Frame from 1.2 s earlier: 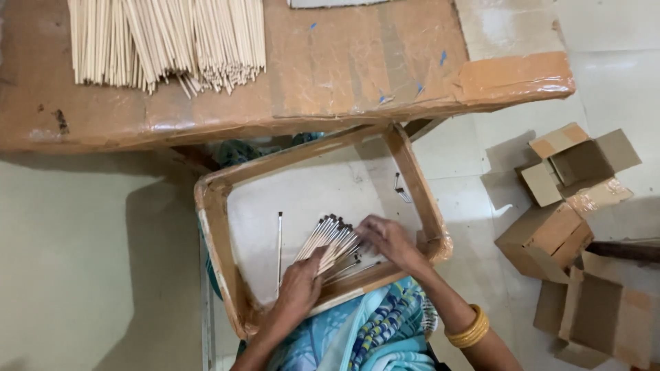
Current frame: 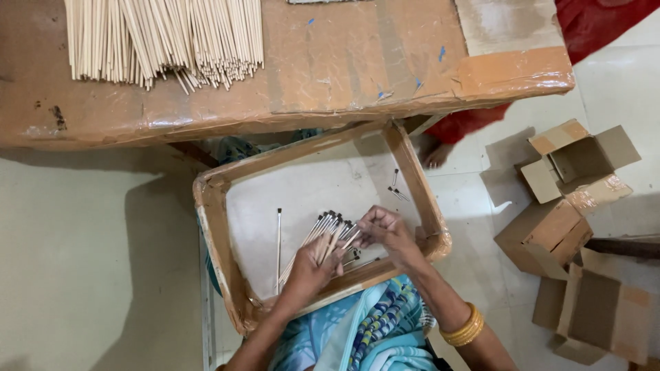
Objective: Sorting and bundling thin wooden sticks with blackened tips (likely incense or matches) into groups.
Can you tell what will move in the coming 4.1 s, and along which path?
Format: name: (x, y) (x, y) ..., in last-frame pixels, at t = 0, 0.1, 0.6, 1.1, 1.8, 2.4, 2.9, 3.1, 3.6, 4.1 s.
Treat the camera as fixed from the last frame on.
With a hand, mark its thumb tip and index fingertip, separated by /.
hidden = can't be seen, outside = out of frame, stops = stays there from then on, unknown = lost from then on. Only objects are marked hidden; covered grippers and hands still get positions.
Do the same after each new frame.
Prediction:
bunch of plain wooden sticks: (328, 248) (331, 253) (302, 255) (308, 261) (293, 259) (300, 262) (326, 254) (308, 251) (289, 257) (304, 258)
black-tipped wooden stick: hidden hidden hidden (341, 244) (322, 249) (302, 233) (290, 226) stops
small metal ferrule with black tip: (394, 192) (394, 192) (388, 200) (359, 225) hidden hidden hidden hidden hidden hidden
small metal ferrule with black tip: (401, 195) (401, 195) (401, 195) (401, 195) (403, 192) (346, 222) (352, 233) hidden hidden hidden
small metal ferrule with black tip: (395, 176) (395, 176) (395, 176) (395, 176) (395, 176) (395, 176) (395, 176) (395, 176) (378, 178) (351, 230)
left hand: (342, 252)/(344, 245) (336, 259)/(342, 245) (309, 258)/(315, 249) (327, 254)/(335, 246) (301, 253)/(303, 248) (317, 251)/(327, 244) (316, 266)/(328, 242) (301, 261)/(308, 235) (300, 255)/(304, 253) (321, 257)/(329, 251)
right hand: (363, 222)/(362, 225) (362, 224)/(361, 228) (387, 208)/(386, 199) (363, 218)/(362, 219) (408, 201)/(406, 194) (357, 217)/(351, 214) (355, 222)/(352, 222) (402, 198)/(389, 185) (379, 193)/(378, 187) (352, 223)/(351, 224)

